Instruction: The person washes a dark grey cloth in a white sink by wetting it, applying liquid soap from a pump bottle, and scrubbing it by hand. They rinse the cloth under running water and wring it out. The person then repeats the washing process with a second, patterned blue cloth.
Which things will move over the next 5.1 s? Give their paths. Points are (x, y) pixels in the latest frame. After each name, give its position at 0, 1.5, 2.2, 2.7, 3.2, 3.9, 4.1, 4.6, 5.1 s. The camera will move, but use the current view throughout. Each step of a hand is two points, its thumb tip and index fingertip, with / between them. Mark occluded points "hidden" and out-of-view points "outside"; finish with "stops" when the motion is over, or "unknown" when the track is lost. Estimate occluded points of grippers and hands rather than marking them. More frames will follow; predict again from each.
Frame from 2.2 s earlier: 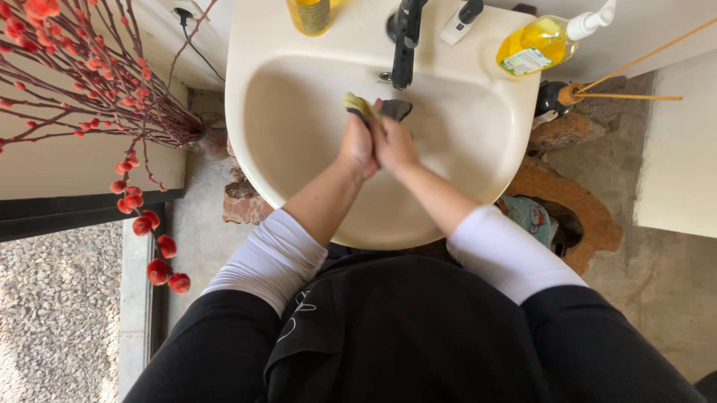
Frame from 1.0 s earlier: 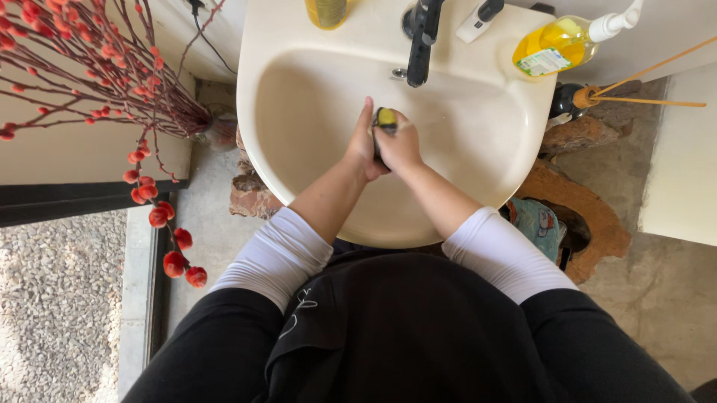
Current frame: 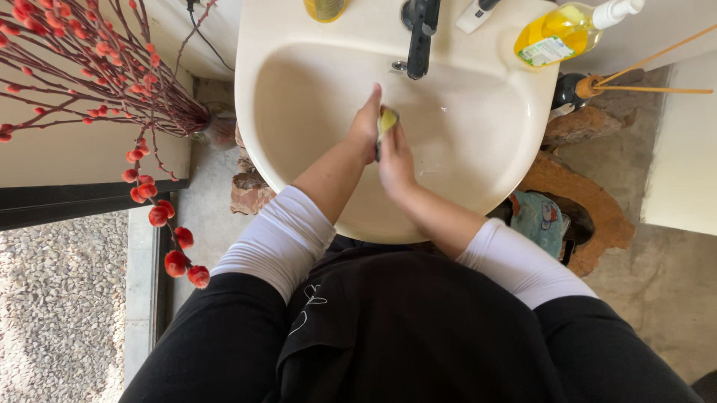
dark grey and yellow cloth: (385, 125) (397, 126) (378, 127) (388, 124) (406, 106) (404, 154) (378, 125) (385, 121) (390, 123)
black faucet lever: (431, 15) (431, 15) (431, 15) (431, 15) (431, 15) (431, 15) (431, 15) outside outside
left hand: (373, 89)/(392, 111) (408, 93)/(410, 102) (364, 125)/(374, 94) (383, 99)/(386, 100) (359, 87)/(350, 85) (388, 115)/(403, 129) (371, 70)/(383, 88) (385, 87)/(383, 96) (393, 83)/(389, 93)
right hand: (393, 125)/(386, 114) (402, 139)/(413, 117) (397, 141)/(403, 93) (397, 115)/(392, 112) (458, 107)/(469, 98) (405, 101)/(400, 121) (375, 129)/(387, 140) outside/(432, 2) (390, 75)/(387, 80)

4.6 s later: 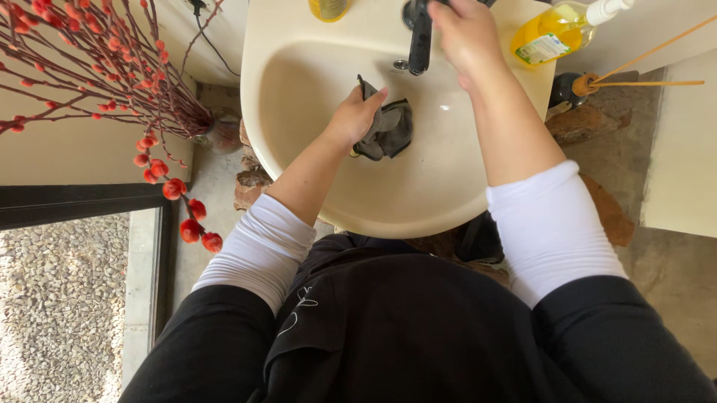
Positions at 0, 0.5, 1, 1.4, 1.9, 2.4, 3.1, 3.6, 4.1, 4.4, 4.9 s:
dark grey and yellow cloth: (384, 125) (389, 127) (439, 120) (450, 119) (405, 129) (396, 124) (399, 122) (375, 115) (376, 116) (378, 112) (386, 99)
left hand: (383, 92)/(381, 100) (392, 88)/(388, 97) (407, 97)/(401, 103) (419, 111)/(409, 105) (384, 86)/(382, 90) (377, 112)/(372, 95) (406, 90)/(398, 90) (373, 90)/(364, 84) (353, 94)/(339, 99) (343, 80)/(330, 86) (370, 79)/(363, 76)
right hand: (433, 4)/(429, 9) (389, 80)/(386, 85) (480, 86)/(479, 91) (510, 87)/(506, 85) (405, 109)/(408, 108) (400, 106)/(404, 106) (410, 125)/(423, 81) (373, 115)/(371, 107) (395, 96)/(402, 110) (411, 111)/(412, 110) (385, 115)/(388, 108)

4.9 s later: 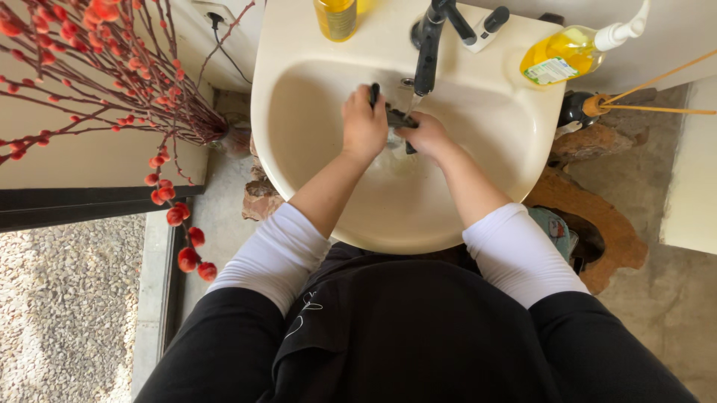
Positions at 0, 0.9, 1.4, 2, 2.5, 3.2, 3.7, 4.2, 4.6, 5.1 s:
dark grey and yellow cloth: (395, 116) (396, 128) (398, 130) (403, 167) (402, 139) (403, 140) (398, 138) (409, 139) (418, 131) (406, 135)
left hand: (380, 97)/(373, 95) (391, 102)/(389, 86) (384, 120)/(382, 122) (396, 159)/(421, 131) (389, 146)/(394, 136) (404, 111)/(415, 116) (391, 114)/(389, 109) (409, 116)/(410, 114) (413, 107)/(417, 112) (391, 103)/(387, 112)
right hand: (395, 132)/(398, 124) (391, 151)/(389, 126) (402, 123)/(395, 121) (394, 162)/(392, 155) (394, 138)/(395, 127) (419, 121)/(423, 107) (413, 113)/(405, 115) (420, 127)/(424, 115) (421, 132)/(431, 123) (419, 134)/(423, 127)

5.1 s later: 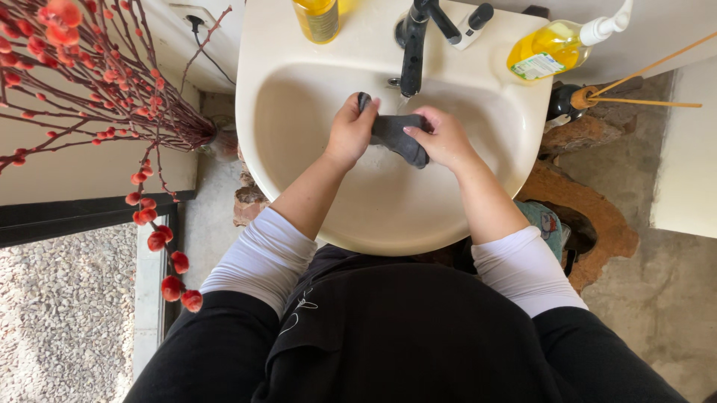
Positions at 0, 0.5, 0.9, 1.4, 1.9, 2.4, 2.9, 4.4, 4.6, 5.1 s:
dark grey and yellow cloth: (394, 132) (389, 125) (377, 126) (400, 119) (421, 124) (402, 140) (386, 133) (379, 133) (388, 144) (418, 136)
left hand: (378, 100)/(375, 110) (389, 124)/(390, 116) (372, 125)/(369, 118) (379, 115)/(381, 111) (413, 120)/(400, 119) (400, 122)/(403, 123) (388, 121)/(387, 116) (366, 97)/(382, 108) (398, 105)/(408, 129) (395, 109)/(399, 105)
right hand: (407, 130)/(411, 123) (403, 106)/(401, 112) (380, 109)/(386, 121) (419, 131)/(421, 116) (445, 115)/(454, 114) (428, 136)/(413, 130) (398, 124)/(401, 126) (384, 155)/(388, 146) (396, 144)/(427, 103) (442, 125)/(437, 116)

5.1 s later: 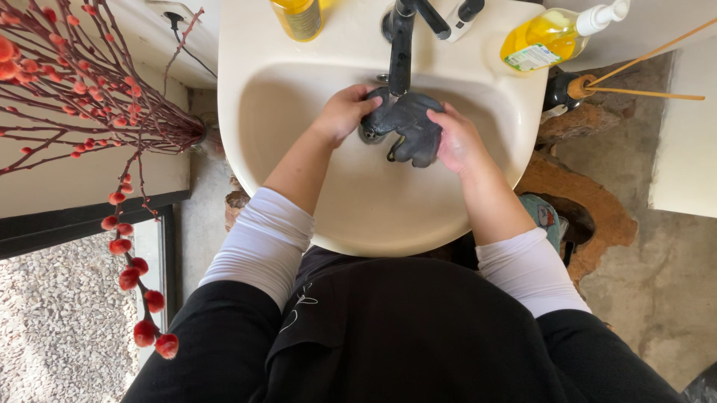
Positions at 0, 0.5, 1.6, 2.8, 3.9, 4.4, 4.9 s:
dark grey and yellow cloth: (408, 125) (407, 126) (410, 130) (382, 127) (384, 115) (397, 139) (389, 133)
left hand: (382, 98)/(387, 94) (380, 106)/(378, 97) (384, 116)/(382, 98) (370, 135)/(360, 123) (382, 133)/(379, 99) (391, 157)/(410, 135) (376, 139)/(377, 139)
right hand: (431, 113)/(426, 104) (429, 108)/(428, 104) (442, 110)/(429, 97) (385, 130)/(393, 120) (379, 130)/(383, 128) (392, 170)/(393, 160) (391, 140)/(394, 135)

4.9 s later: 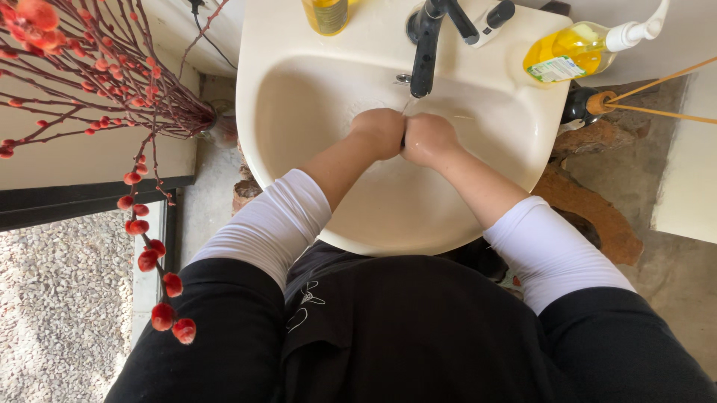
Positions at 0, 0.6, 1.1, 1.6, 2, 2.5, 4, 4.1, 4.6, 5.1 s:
dark grey and yellow cloth: (403, 137) (401, 102) (407, 135) (387, 138) (392, 99) hidden (374, 136) (381, 149) (408, 154) (454, 156)
left hand: (390, 141)/(391, 141) (384, 99)/(388, 91) (404, 140)/(399, 115) (392, 143)/(391, 138) (389, 101)/(376, 87) (394, 144)/(392, 127) (372, 137)/(379, 127) (382, 147)/(390, 132) (402, 158)/(392, 137) (456, 160)/(464, 124)
right hand: (405, 143)/(409, 139) (403, 110)/(404, 108) (405, 107)/(401, 130) (394, 139)/(394, 125) (395, 99)/(396, 106) (400, 119)/(394, 145) (398, 114)/(417, 103) (391, 144)/(405, 116) (448, 130)/(459, 135) (473, 120)/(489, 109)

